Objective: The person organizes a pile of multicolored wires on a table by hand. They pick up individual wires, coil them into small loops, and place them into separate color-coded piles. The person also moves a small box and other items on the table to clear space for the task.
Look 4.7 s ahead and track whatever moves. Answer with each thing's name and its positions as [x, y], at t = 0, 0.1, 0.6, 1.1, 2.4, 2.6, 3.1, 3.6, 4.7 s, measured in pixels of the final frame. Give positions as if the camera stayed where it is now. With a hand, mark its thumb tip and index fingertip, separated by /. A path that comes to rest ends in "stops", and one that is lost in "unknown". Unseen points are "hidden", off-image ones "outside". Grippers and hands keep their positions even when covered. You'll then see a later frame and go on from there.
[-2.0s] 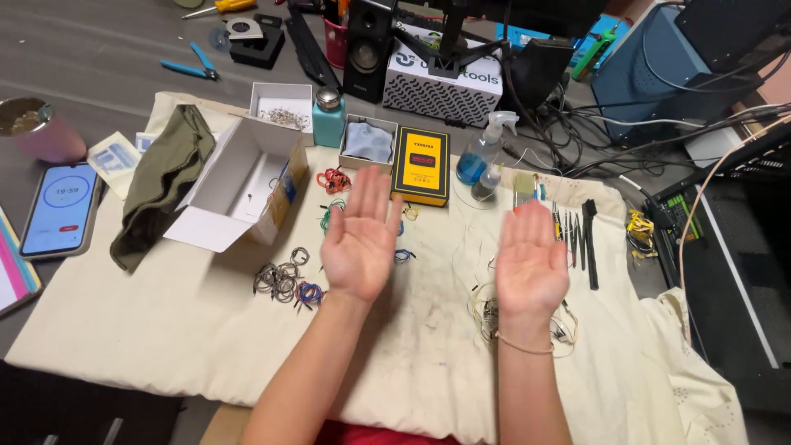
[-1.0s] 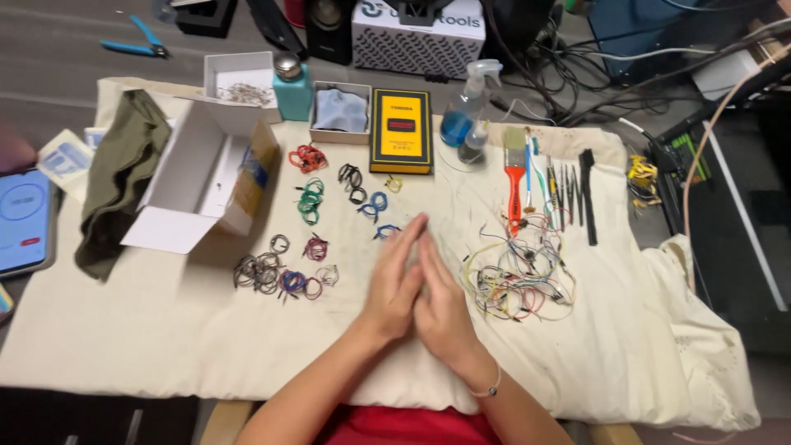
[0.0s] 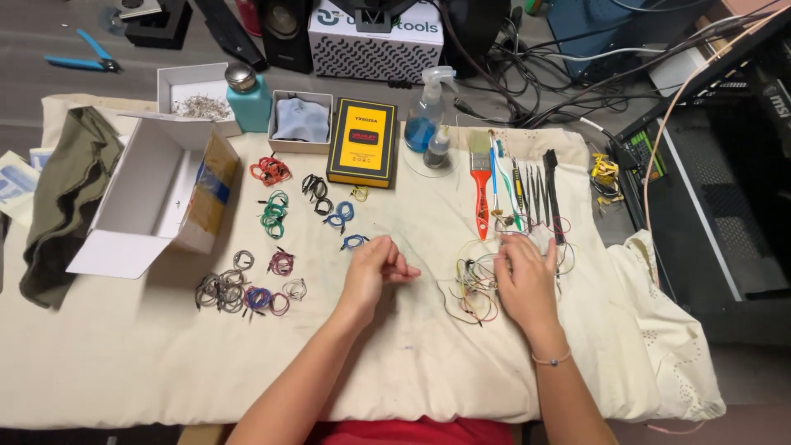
thin white wire: hidden hidden hidden hidden hidden [714, 309] [639, 276] [535, 235] [461, 299]
tangle of multicolored wires: [504, 274] [498, 280] [510, 277] [537, 267] [542, 283] [541, 285] [531, 293] stops
left hand: [386, 240]/[391, 261] [406, 256]/[413, 279] [498, 280]/[499, 281] [510, 247]/[494, 209] [482, 335]/[511, 315] [475, 338]/[505, 322] [461, 272]/[465, 247] [465, 261]/[462, 288] [464, 315]/[494, 323]
right hand: [497, 256]/[498, 260] [502, 264]/[497, 246] [616, 193]/[587, 209] outside [573, 204]/[621, 146] [477, 198]/[490, 193] [525, 159]/[523, 158] [562, 207]/[554, 201] [592, 185]/[587, 187]

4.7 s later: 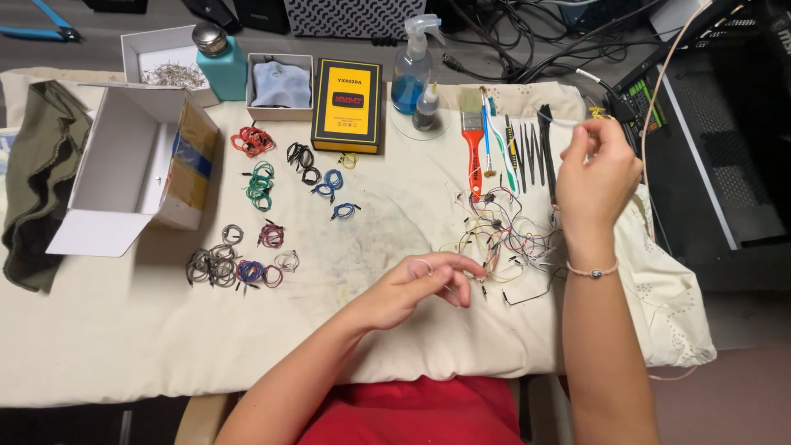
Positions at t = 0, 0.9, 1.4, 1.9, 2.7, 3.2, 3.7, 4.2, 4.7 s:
thin white wire: [451, 256] [425, 230] [427, 239] [417, 231] [433, 268] [418, 223] [445, 271] [427, 217] [442, 228]
left hand: [452, 269]/[484, 276] [430, 215]/[436, 246] [402, 253]/[403, 276] [408, 219]/[416, 211] [427, 283]/[449, 288] [421, 223]/[434, 210] [434, 275]/[444, 296] [425, 212]/[446, 206] [437, 234]/[450, 240]
right hand: [582, 131]/[578, 134] [422, 244]/[417, 222] [451, 223]/[445, 228] [439, 255]/[426, 259] [453, 231]/[442, 241] [436, 250]/[427, 237] [463, 238]/[456, 242] [451, 238]/[438, 238] [450, 245]/[442, 245]

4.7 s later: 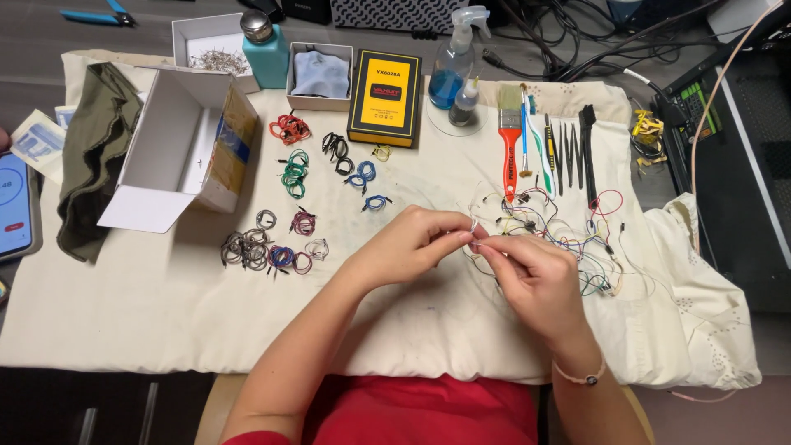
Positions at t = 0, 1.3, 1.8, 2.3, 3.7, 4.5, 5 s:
thin white wire: [475, 227] [485, 278] [457, 231] [457, 245] [487, 287] [467, 273] [461, 235]
left hand: [470, 233]/[482, 240] [476, 279]/[489, 275] [454, 243]/[455, 246] [461, 251]/[479, 256] [481, 283]/[479, 313] [467, 262]/[473, 295] [461, 245]/[478, 232]
right hand: [482, 245]/[474, 245] [502, 246]/[503, 244] [473, 278]/[470, 273] [462, 267]/[464, 293] [506, 284]/[501, 288] [478, 261]/[482, 260] [464, 262]/[469, 273]

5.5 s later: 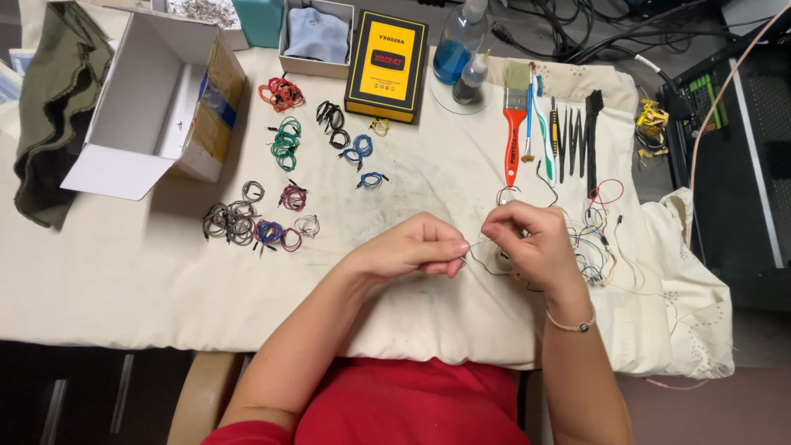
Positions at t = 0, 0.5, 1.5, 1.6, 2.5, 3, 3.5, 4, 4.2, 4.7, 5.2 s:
thin white wire: [466, 251] [376, 179] [447, 213] [458, 244] [465, 234] [461, 283] [468, 276] [443, 223] [440, 198] [428, 183] [427, 189]
left hand: [468, 248]/[456, 276] [366, 152]/[356, 195] [452, 212]/[459, 225] [461, 247]/[467, 263] [463, 238]/[455, 255] [460, 280]/[478, 299] [469, 274]/[464, 283] [442, 213]/[441, 205] [440, 194]/[438, 183] [424, 185]/[423, 175] [424, 192]/[425, 182]
right hand: [483, 223]/[484, 228] [492, 247]/[503, 231] [453, 258]/[446, 253] [467, 255]/[461, 258] [474, 259]/[466, 253] [471, 272]/[463, 270] [472, 272]/[478, 274] [450, 206]/[450, 205] [440, 172]/[441, 171] [418, 193]/[429, 164] [430, 189]/[436, 169]

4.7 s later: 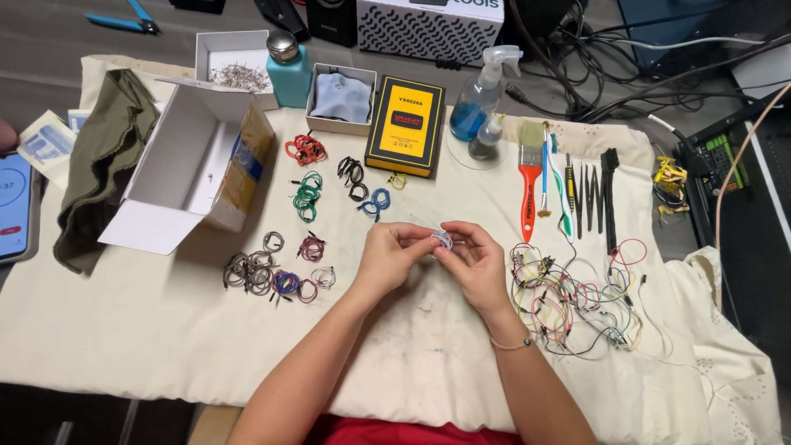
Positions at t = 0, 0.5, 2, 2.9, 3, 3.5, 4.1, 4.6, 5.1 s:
thin white wire: [442, 240] [442, 245] [436, 247] [451, 259] [444, 257] [447, 247] [440, 247] [443, 251] [446, 261]
left hand: [439, 242]/[438, 232] [439, 249]/[440, 238] [436, 237]/[439, 234] [447, 250]/[449, 248] [440, 248]/[443, 246] [444, 242]/[444, 241] [439, 236]/[439, 236] [442, 241]/[442, 238] [446, 255]/[452, 245]
right hand: [433, 249]/[444, 222] [445, 246]/[452, 226] [440, 248]/[443, 243] [461, 237]/[473, 227] [454, 241]/[459, 228] [455, 240]/[447, 236] [443, 249]/[438, 246] [449, 245]/[446, 241] [452, 249]/[439, 250]

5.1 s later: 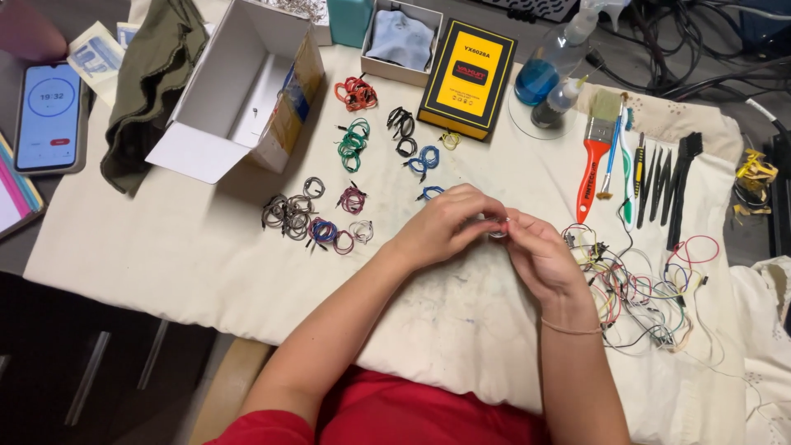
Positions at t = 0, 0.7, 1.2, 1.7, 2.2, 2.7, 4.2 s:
thin white wire: [498, 230] [495, 233] [513, 219] [520, 224] [526, 230] stops
small yellow wire coil: [450, 140] [450, 140] [450, 140] [450, 140] [477, 151] [505, 163] [495, 157]
double bunch of blue coiled wire: [423, 162] [423, 162] [423, 162] [423, 162] [423, 162] [428, 154] [504, 180]
left hand: [500, 223]/[508, 213] [496, 224]/[497, 220] [474, 214]/[475, 178] [295, 170]/[287, 160] [345, 189]/[341, 172] [412, 178]/[422, 171] [343, 161]/[366, 135]
right hand: [505, 218]/[490, 217] [504, 223]/[502, 225] [508, 226]/[518, 224] [476, 225]/[479, 198] [457, 154]/[454, 141] [505, 175]/[500, 165] [424, 169]/[405, 116]

